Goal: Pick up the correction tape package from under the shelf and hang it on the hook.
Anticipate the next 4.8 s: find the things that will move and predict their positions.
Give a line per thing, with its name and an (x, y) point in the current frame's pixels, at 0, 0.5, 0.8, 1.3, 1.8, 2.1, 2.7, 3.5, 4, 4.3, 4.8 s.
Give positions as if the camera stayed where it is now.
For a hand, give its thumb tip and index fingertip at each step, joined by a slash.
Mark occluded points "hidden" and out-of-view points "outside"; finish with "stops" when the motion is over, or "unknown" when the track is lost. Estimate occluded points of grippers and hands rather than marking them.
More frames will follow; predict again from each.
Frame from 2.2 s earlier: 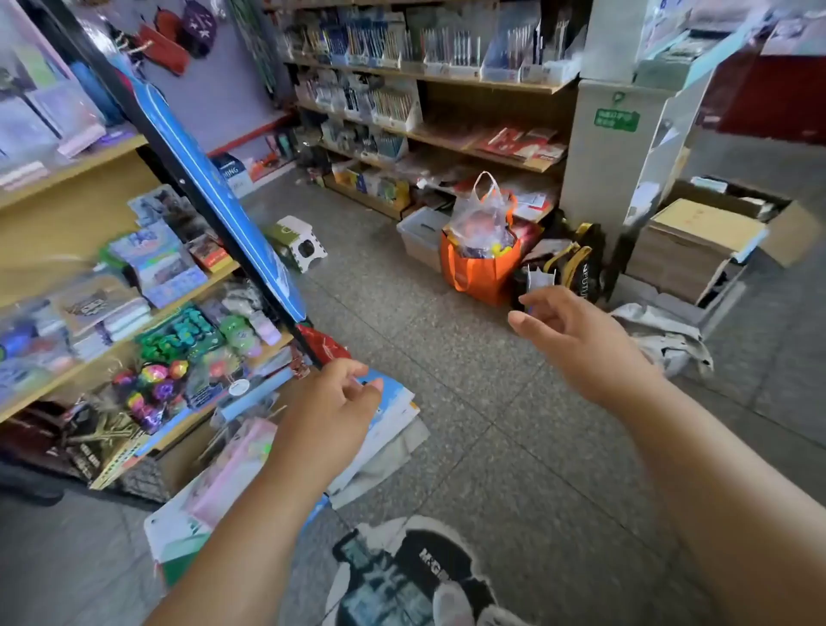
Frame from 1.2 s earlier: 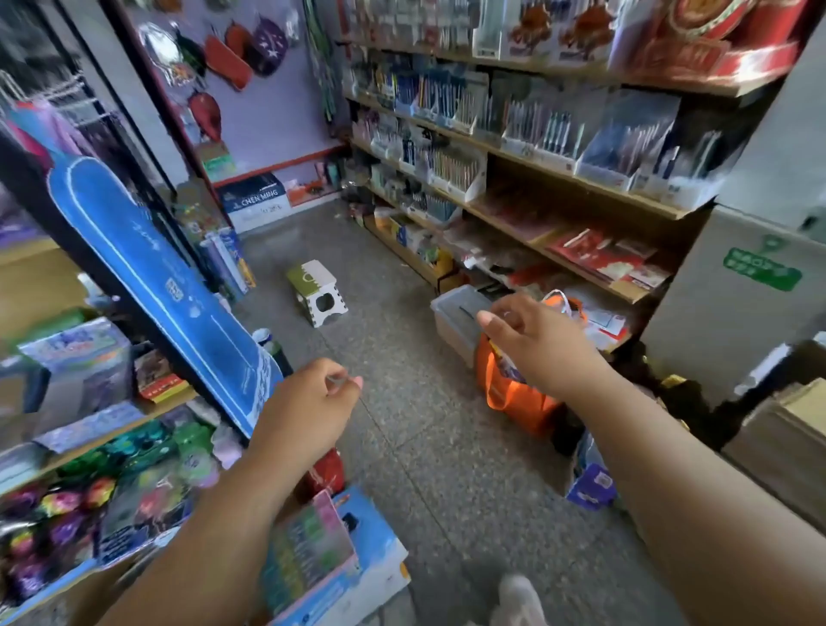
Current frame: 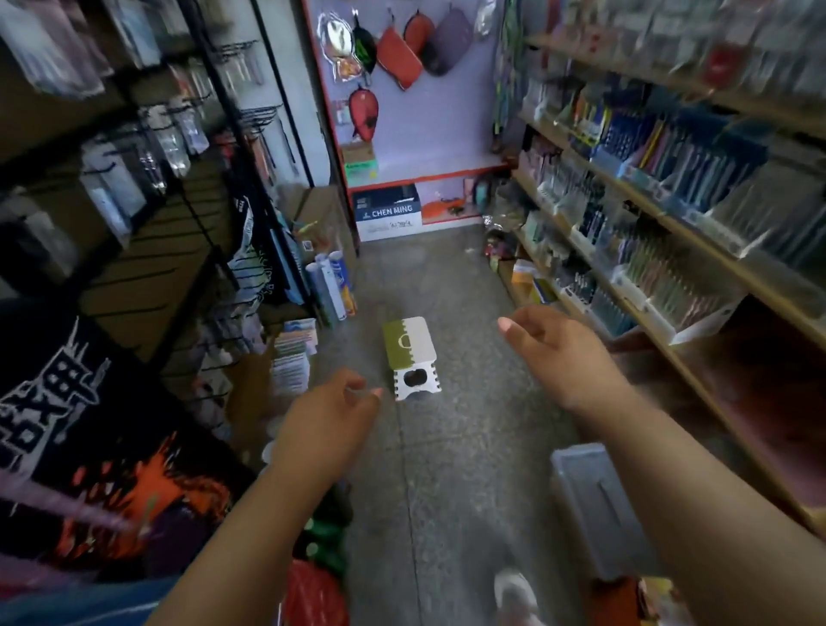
left hand: (376, 383)/(364, 380) (374, 251)/(365, 257) (348, 232)/(344, 237) (289, 202)/(288, 205) (263, 186)/(260, 195) (242, 182)/(242, 190) (208, 179)/(207, 184) (201, 182)/(205, 184) (236, 227)/(231, 230) (254, 280)/(252, 282) (268, 338)/(269, 348)
right hand: (501, 315)/(504, 327) (443, 192)/(450, 205) (404, 183)/(410, 195) (330, 157)/(338, 169) (291, 149)/(300, 163) (266, 154)/(276, 164) (221, 152)/(231, 163) (189, 162)/(194, 170) (223, 198)/(222, 214) (239, 248)/(235, 265) (261, 317)/(255, 328)

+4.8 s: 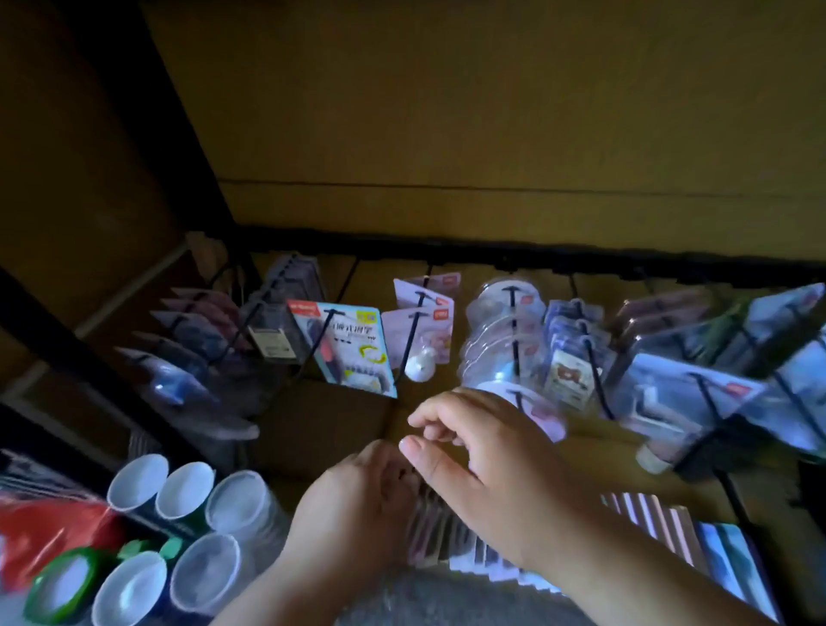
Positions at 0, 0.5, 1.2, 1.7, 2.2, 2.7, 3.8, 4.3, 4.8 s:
white correction tape package: hidden hidden hidden (390, 512) (390, 512) (386, 496) (359, 528) (360, 530) (341, 583)
left hand: (416, 476)/(402, 482) (419, 527)/(413, 521) (372, 538)/(368, 540) (367, 518)/(369, 512) (372, 540)/(383, 543) (365, 542)/(380, 549) (358, 533)/(358, 523) (360, 534)/(356, 522) (339, 587)/(341, 573)
right hand: (408, 441)/(405, 423) (410, 484)/(424, 494) (409, 500)/(428, 517) (404, 486)/(410, 488) (404, 475)/(408, 481) (401, 477)/(403, 486) (404, 458)/(423, 466) (401, 459)/(425, 462) (430, 462)/(441, 463)

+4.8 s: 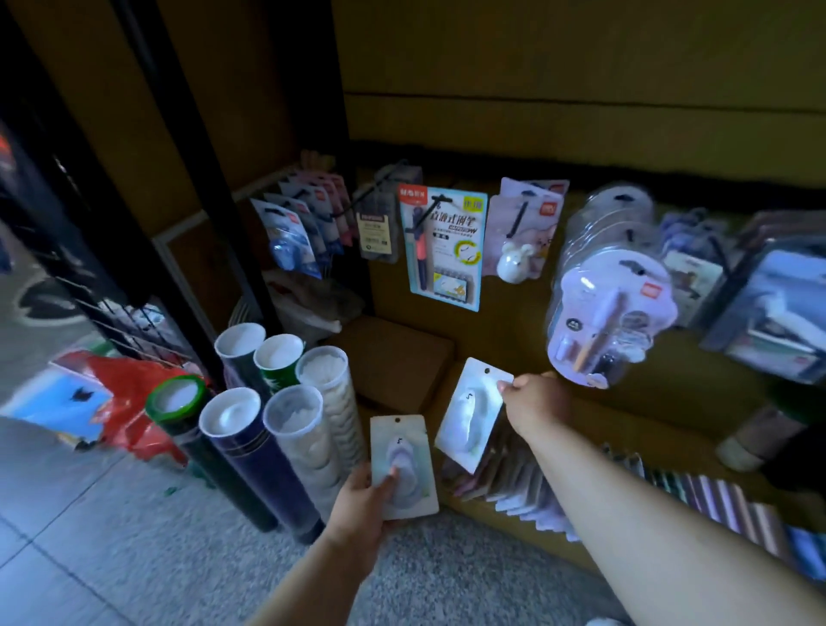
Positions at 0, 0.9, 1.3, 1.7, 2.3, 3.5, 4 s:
white correction tape package: (403, 466) (333, 369) (250, 278) (140, 131) (79, 87) (105, 66) outside
white correction tape package: (472, 413) (408, 382) (266, 266) outside outside hidden hidden
left hand: (402, 467)/(403, 460) (339, 365)/(359, 357) (312, 297)/(302, 280) (187, 158)/(220, 157) (79, 96)/(112, 98) (78, 56)/(130, 71) (73, 49)/(124, 69)
right hand: (502, 379)/(510, 387) (438, 273)/(428, 304) (328, 259)/(347, 277) (247, 136)/(261, 144) outside (129, 0)/(184, 79) outside

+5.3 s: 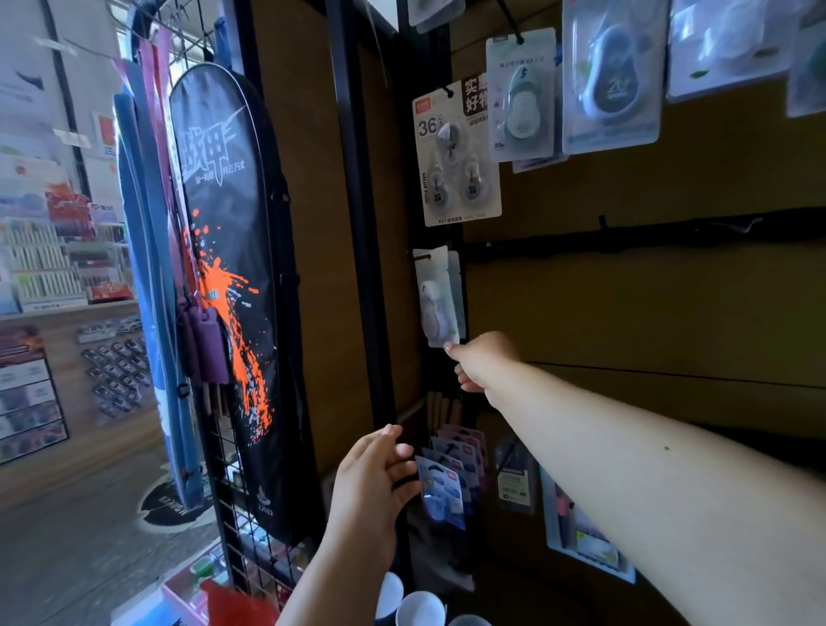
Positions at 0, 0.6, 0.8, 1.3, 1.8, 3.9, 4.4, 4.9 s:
left hand: (393, 429)/(407, 430) (498, 570)/(509, 584) outside outside outside outside outside outside
right hand: (442, 342)/(456, 357) (527, 525)/(538, 542) outside outside outside outside outside outside

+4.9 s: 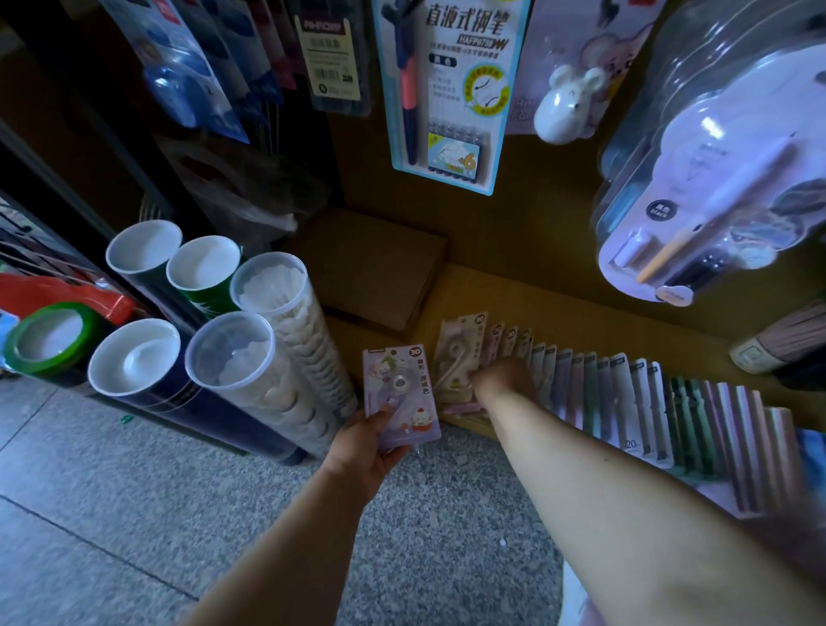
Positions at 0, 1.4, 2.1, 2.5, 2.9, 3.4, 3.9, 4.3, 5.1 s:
purple correction tape package: (400, 395) (370, 386) (374, 356) (366, 359) (307, 305) (26, 15) outside outside outside
yellow correction tape package: (458, 360) (413, 380) (415, 383) (406, 421) (299, 424) hidden hidden hidden hidden
pink correction tape package: (490, 348) (476, 366) (495, 362) (533, 395) (552, 453) hidden hidden hidden hidden
left hand: (396, 406)/(394, 396) (405, 397)/(398, 385) (421, 389)/(421, 367) (436, 404)/(434, 360) (392, 380)/(393, 313) unknown
right hand: (472, 372)/(480, 380) (489, 373)/(494, 384) (526, 371)/(526, 386) (510, 361)/(506, 356) (473, 339)/(478, 326) outside unknown

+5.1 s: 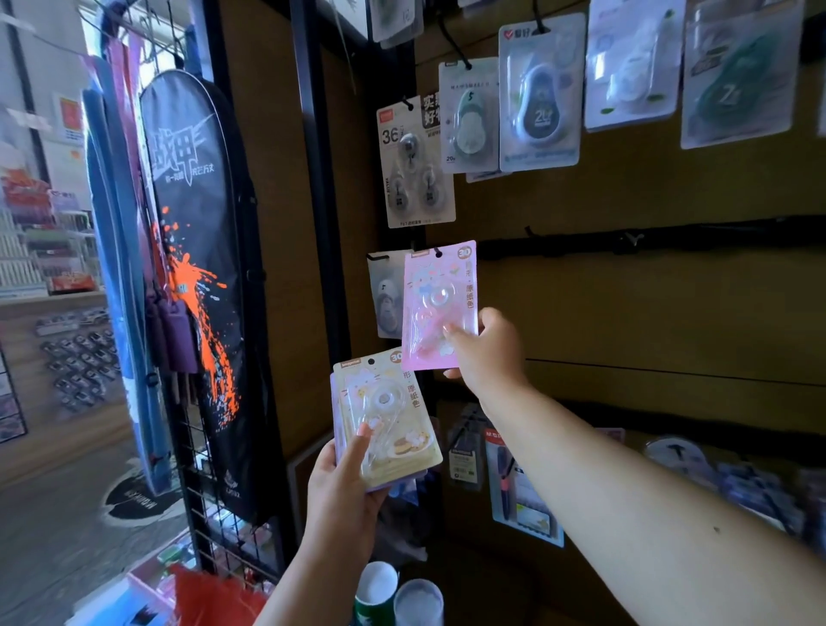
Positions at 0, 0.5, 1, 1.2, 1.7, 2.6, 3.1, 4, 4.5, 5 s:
purple correction tape package: (337, 423) (335, 414) (357, 401) (377, 413) (391, 416) (398, 409) (412, 387) (430, 300) (439, 302) (454, 301)
yellow correction tape package: (386, 417) (391, 409) (430, 405) (446, 356) (438, 300) (463, 301) (488, 293) stops
pink correction tape package: (440, 306) (459, 298) (489, 281) (489, 281) (489, 281) hidden hidden hidden hidden hidden
left hand: (374, 426)/(376, 421) (371, 420)/(374, 418) (394, 414)/(386, 407) (382, 413)/(387, 410) (386, 418)/(389, 413) (392, 414)/(394, 406) (406, 397)/(412, 393) (403, 421)/(411, 429) (403, 428)/(408, 434) (403, 432)/(409, 438)
right hand: (449, 323)/(459, 332) (465, 325)/(488, 326) (430, 408)/(439, 419) (449, 365)/(459, 380) (445, 308)/(468, 322) (465, 327)/(483, 342) (420, 380)/(432, 389) (445, 302)/(451, 315) (449, 300)/(460, 318) (466, 334)/(479, 352)

